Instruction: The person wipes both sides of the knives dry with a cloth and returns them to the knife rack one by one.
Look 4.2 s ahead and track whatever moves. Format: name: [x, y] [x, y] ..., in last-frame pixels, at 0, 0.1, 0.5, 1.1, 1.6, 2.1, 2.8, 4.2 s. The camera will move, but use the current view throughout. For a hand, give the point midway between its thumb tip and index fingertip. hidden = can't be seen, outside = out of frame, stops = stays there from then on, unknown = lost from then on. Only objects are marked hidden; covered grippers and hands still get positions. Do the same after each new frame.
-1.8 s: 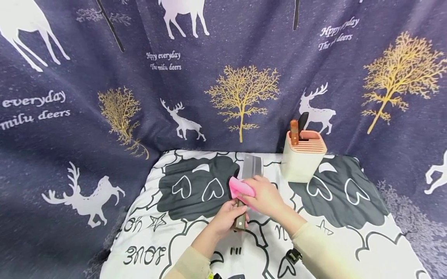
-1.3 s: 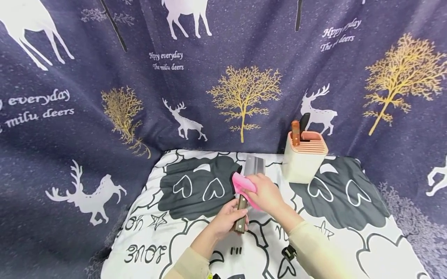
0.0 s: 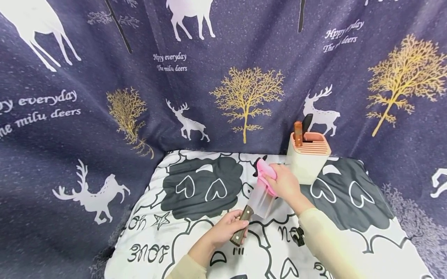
cleaver with dark wooden handle: [257, 206] [258, 206] [253, 206] [244, 197] [246, 198] [246, 199] [250, 205] [255, 214]
pink cloth with black trim: [266, 175] [268, 174] [282, 178] [277, 183] [244, 199] [244, 198] [254, 191] [277, 188]
left hand: [249, 223] [249, 224] [244, 225] [240, 216] [243, 217] [242, 216] [245, 221] [246, 232]
right hand: [265, 172] [267, 172] [279, 174] [277, 175] [243, 196] [242, 195] [255, 188] [276, 183]

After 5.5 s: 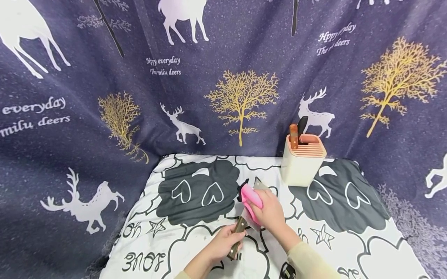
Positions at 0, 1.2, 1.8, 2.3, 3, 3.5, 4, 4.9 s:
cleaver with dark wooden handle: [250, 214] [255, 222] [245, 205] [249, 200] [249, 202] [250, 205] [248, 209] [246, 203]
pink cloth with black trim: [251, 201] [274, 193] [283, 191] [251, 204] [252, 195] [259, 187] [278, 186] [250, 205]
left hand: [246, 236] [247, 244] [238, 219] [243, 213] [242, 217] [242, 220] [241, 223] [239, 218]
right hand: [250, 198] [277, 189] [284, 186] [249, 200] [250, 190] [257, 180] [273, 181] [249, 204]

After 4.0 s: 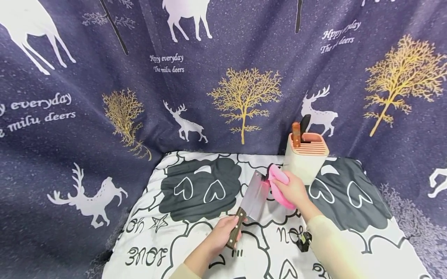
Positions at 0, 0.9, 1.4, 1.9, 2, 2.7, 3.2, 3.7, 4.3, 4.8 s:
pink cloth with black trim: [279, 184] [252, 202] [242, 202] [252, 201] [255, 198] [264, 194] [273, 192] [272, 196] [252, 205] [255, 199]
left hand: [242, 220] [241, 215] [239, 218] [244, 218] [243, 218] [242, 220] [244, 225] [242, 221] [246, 212] [246, 215]
right hand: [275, 179] [251, 201] [239, 206] [250, 196] [252, 193] [261, 186] [269, 183] [262, 187] [244, 198] [249, 191]

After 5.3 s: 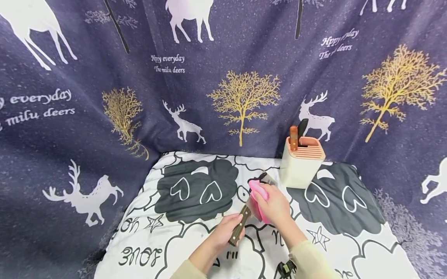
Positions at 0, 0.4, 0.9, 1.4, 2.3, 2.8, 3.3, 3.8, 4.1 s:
cleaver with dark wooden handle: [255, 206] [252, 202] [252, 205] [252, 212] [244, 212] [246, 202] [250, 206] [252, 210] [245, 204]
pink cloth with black trim: [259, 198] [252, 206] [257, 204] [267, 203] [276, 201] [260, 216] [252, 214] [258, 211] [257, 213]
left hand: [245, 218] [243, 215] [243, 220] [241, 229] [232, 224] [236, 216] [240, 221] [241, 224] [235, 221]
right hand: [255, 190] [246, 199] [252, 196] [264, 190] [274, 188] [247, 203] [245, 205] [254, 198] [254, 202]

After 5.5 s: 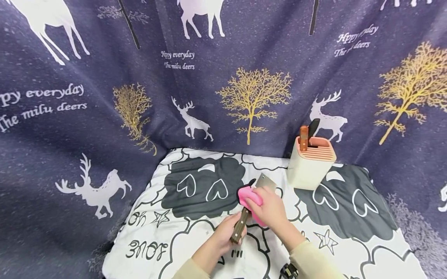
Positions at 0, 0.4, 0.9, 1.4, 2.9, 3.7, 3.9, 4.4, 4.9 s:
cleaver with dark wooden handle: [254, 205] [254, 205] [259, 213] [257, 215] [254, 187] [253, 189] [251, 190] [258, 190] [259, 191]
pink cloth with black trim: [251, 202] [254, 201] [271, 193] [283, 196] [257, 220] [252, 236] [256, 242] [270, 197] [259, 209]
left hand: [244, 216] [246, 217] [250, 226] [246, 228] [246, 199] [243, 199] [241, 200] [247, 203] [246, 204]
right hand: [249, 196] [251, 194] [271, 186] [285, 187] [246, 207] [240, 226] [243, 226] [267, 182] [251, 197]

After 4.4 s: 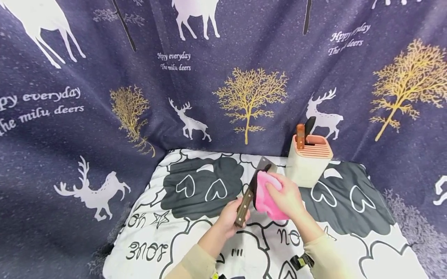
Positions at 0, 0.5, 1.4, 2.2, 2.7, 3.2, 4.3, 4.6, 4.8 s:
cleaver with dark wooden handle: [256, 188] [257, 190] [252, 189] [247, 187] [241, 189] [235, 188] [243, 198] [248, 197] [253, 197]
pink cloth with black trim: [268, 195] [258, 207] [245, 233] [245, 235] [247, 239] [261, 234] [266, 204] [266, 205] [261, 198]
left hand: [246, 202] [245, 203] [242, 200] [241, 200] [241, 203] [234, 202] [243, 212] [245, 211] [249, 211]
right hand: [265, 181] [249, 195] [235, 219] [236, 223] [236, 226] [252, 220] [262, 188] [259, 189] [257, 189]

